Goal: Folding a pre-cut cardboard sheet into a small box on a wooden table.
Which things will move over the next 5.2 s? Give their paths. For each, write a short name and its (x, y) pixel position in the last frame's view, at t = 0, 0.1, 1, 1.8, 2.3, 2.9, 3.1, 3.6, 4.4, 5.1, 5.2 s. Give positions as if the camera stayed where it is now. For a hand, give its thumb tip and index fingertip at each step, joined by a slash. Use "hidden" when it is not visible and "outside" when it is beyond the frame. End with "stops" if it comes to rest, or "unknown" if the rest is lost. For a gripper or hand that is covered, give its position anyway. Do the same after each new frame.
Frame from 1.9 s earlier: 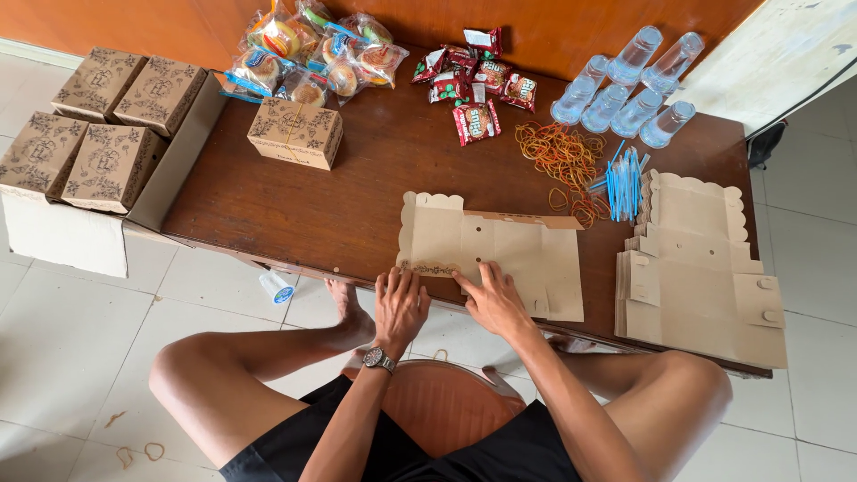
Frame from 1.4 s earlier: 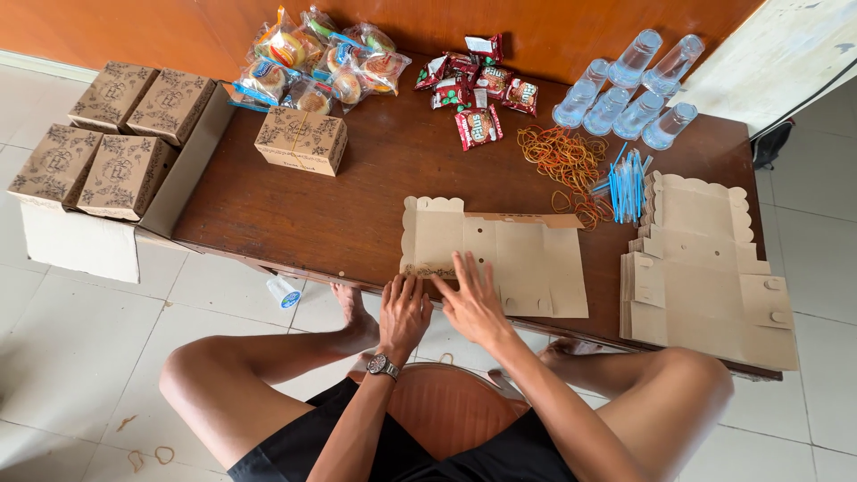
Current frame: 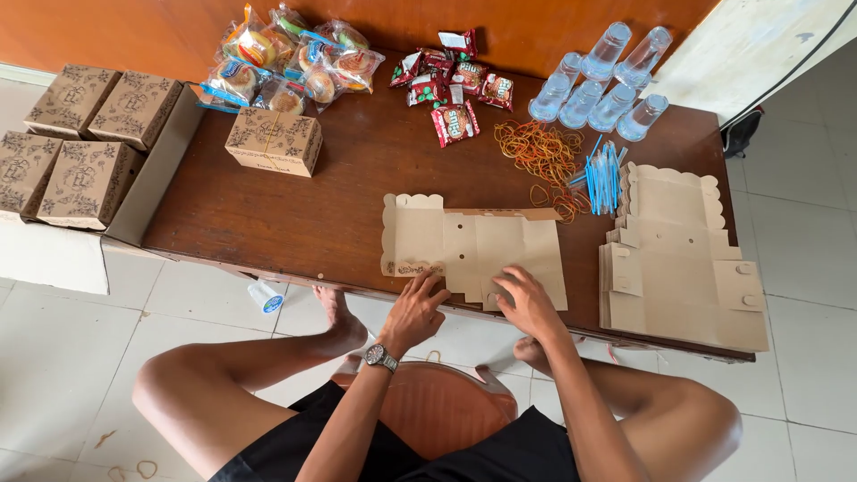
pre-cut brown cardboard box sheet: (473, 253) (473, 253) (473, 250) (473, 251) (475, 251) (475, 249) (475, 251) (452, 246) stops
left hand: (436, 313)/(446, 297) (434, 312)/(446, 297) (446, 296)/(452, 270) (447, 295)/(449, 275) (447, 295)/(448, 276) (446, 296)/(447, 277) (446, 299)/(448, 276) (432, 295)/(434, 280) (436, 302)/(449, 295) (445, 296)/(458, 273) (449, 293)/(459, 271)
right hand: (499, 296)/(494, 281) (498, 296)/(494, 282) (481, 293)/(474, 274) (476, 294)/(475, 277) (459, 293)/(456, 277) (483, 282)/(479, 275) (494, 281)/(487, 271) (509, 301)/(507, 283) (509, 306)/(507, 285) (512, 298)/(508, 288) (505, 298)/(503, 288)

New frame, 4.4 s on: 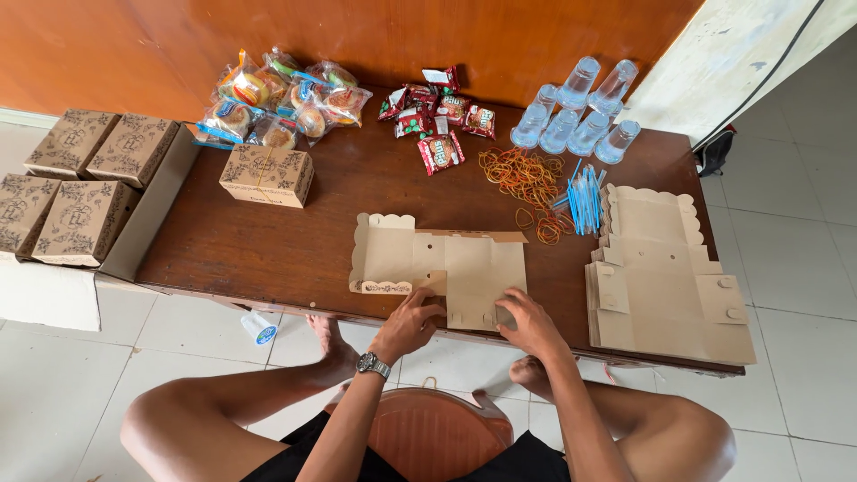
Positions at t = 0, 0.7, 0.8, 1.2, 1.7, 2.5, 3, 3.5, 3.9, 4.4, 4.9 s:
pre-cut brown cardboard box sheet: (441, 268) (438, 265) (439, 265) (440, 263) (440, 263) (439, 262) (439, 262) (439, 263) (428, 258) stops
left hand: (428, 325)/(441, 318) (437, 319)/(449, 295) (440, 316)/(450, 293) (447, 315)/(450, 291) (460, 321)/(465, 297) (457, 316)/(463, 298) (453, 315)/(455, 298) (463, 318)/(467, 301) (471, 320)/(476, 304) (463, 325)/(475, 309) (462, 325)/(467, 314)
right hand: (499, 326)/(497, 306) (502, 318)/(498, 308) (495, 319)/(493, 309) (472, 318)/(473, 301) (472, 317)/(470, 296) (486, 307)/(486, 299) (494, 306)/(496, 299) (499, 313)/(495, 300) (526, 315)/(521, 309) (519, 324)/(514, 321) (512, 310)/(504, 314)

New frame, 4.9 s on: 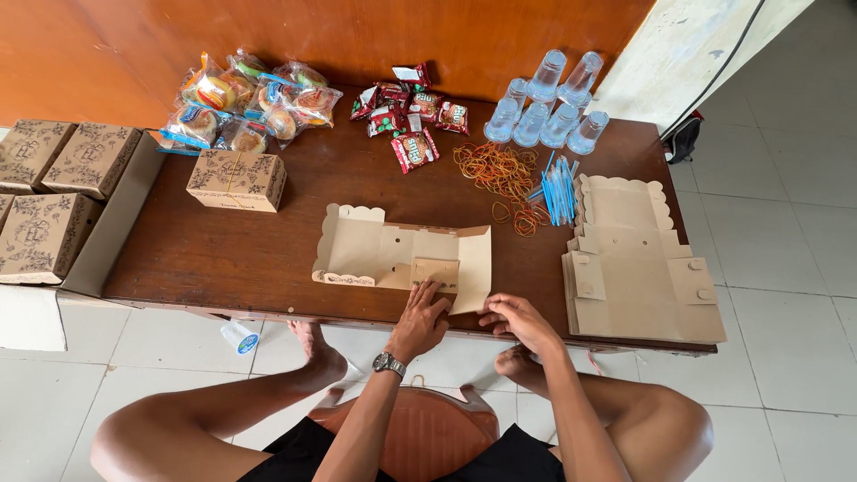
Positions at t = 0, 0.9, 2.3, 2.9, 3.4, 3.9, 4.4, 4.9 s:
left hand: (443, 322)/(448, 311) (447, 320)/(463, 294) (475, 323)/(477, 295) (458, 315)/(460, 294) stops
right hand: (491, 305)/(484, 309) (483, 310)/(484, 285) (497, 314)/(491, 298) (497, 313)/(492, 297) (471, 313)/(465, 295) (475, 304)/(481, 314) unknown

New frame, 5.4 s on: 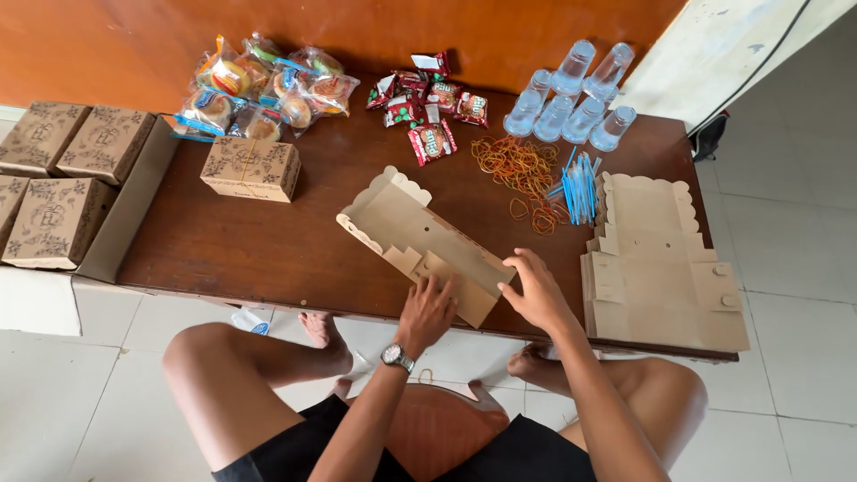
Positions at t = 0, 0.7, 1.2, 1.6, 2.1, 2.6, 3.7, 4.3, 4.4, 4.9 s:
left hand: (454, 300)/(454, 282) (435, 281)/(433, 279) (414, 290)/(413, 277) (431, 330)/(410, 275) (435, 334)/(411, 274) (421, 291)/(410, 279) (414, 282)/(404, 283) (415, 278)/(405, 284) (414, 278)/(404, 285) (408, 289)/(401, 284)
right hand: (503, 287)/(506, 263) (483, 277)/(476, 271) (486, 269)/(482, 255) (485, 305)/(487, 264) (485, 314)/(487, 266) (478, 305)/(491, 267) (493, 278)/(501, 272) (414, 295)/(417, 289) (414, 293)/(415, 286) (426, 290)/(423, 281)

